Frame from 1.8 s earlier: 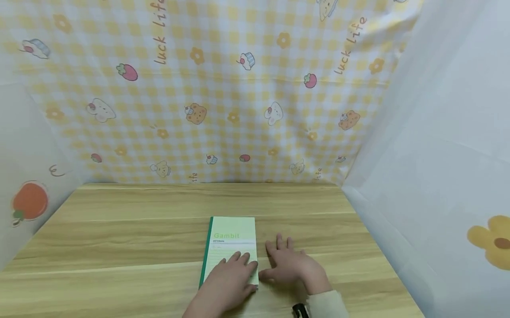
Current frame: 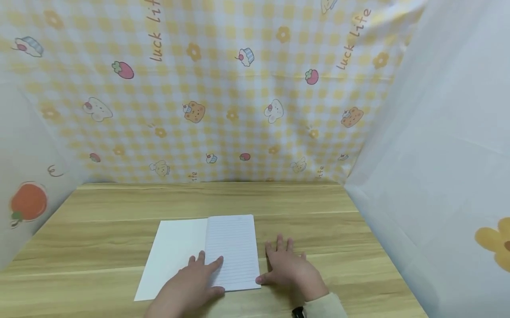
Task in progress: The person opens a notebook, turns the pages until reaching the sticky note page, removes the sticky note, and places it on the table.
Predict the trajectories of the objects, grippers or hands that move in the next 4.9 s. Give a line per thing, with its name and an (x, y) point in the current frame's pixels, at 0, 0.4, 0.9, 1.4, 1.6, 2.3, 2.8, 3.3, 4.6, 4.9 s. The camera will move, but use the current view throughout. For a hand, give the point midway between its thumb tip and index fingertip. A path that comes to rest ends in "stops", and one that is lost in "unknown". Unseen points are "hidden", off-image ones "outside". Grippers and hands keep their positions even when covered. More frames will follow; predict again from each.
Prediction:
left hand: (221, 278) (226, 279) (228, 277) (219, 276) (212, 265) (196, 270) (221, 274) (228, 276) (225, 274) (213, 260)

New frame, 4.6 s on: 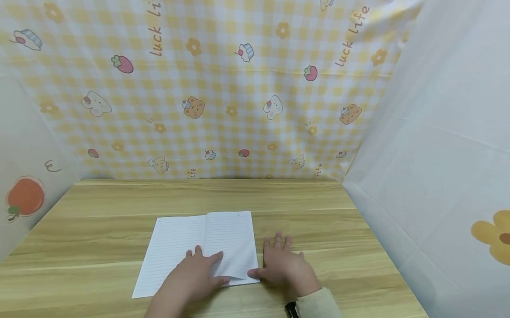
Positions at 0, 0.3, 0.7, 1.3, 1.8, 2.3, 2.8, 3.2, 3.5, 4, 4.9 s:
left hand: (223, 269) (212, 254) (190, 262) (207, 254) (209, 267) (221, 277) stops

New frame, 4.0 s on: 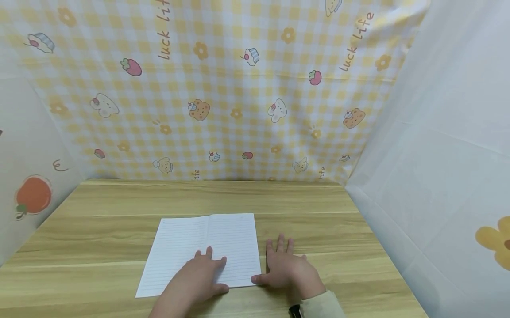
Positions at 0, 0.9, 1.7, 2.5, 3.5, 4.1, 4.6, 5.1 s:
left hand: (224, 277) (226, 277) (210, 254) (150, 273) (156, 298) (222, 272) (228, 276) (228, 274)

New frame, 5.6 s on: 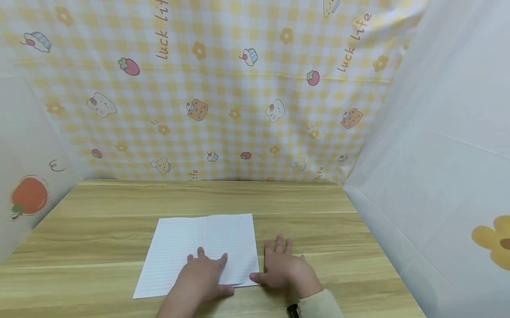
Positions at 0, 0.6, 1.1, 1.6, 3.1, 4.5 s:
left hand: (227, 275) (227, 273) (225, 270) (224, 271) (216, 263) (213, 275)

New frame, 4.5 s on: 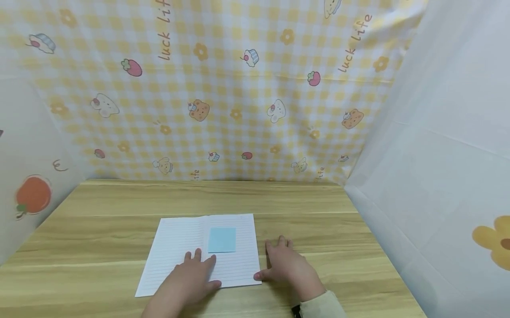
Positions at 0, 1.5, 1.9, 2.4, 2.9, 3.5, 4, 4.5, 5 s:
light blue sticky note: (222, 239) (222, 239) (219, 240) (220, 237) (220, 234) (220, 232) (227, 218) (247, 215) (270, 230)
right hand: (258, 260) (218, 244) (211, 247) (209, 245) (214, 239) (221, 239) (229, 223) (251, 221) (274, 233)

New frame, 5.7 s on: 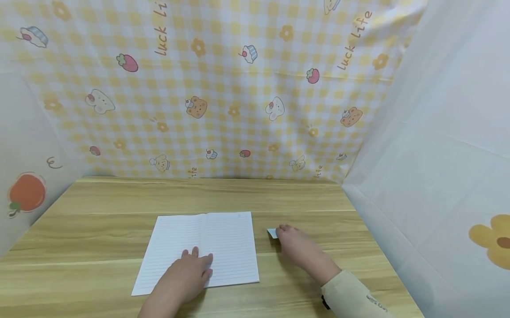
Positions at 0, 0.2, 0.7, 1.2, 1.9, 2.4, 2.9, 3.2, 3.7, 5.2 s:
light green lined notebook: (200, 249) (200, 249) (200, 249) (200, 249) (200, 249) (200, 251) (201, 251) (200, 251) hidden (232, 249)
left hand: (209, 268) (209, 267) (208, 267) (209, 267) (209, 267) (188, 249) (141, 246) (144, 247) unknown
right hand: (278, 240) (277, 244) (262, 248) (269, 248) (266, 245) (243, 257) (243, 262) (244, 264) (246, 266) (253, 249)

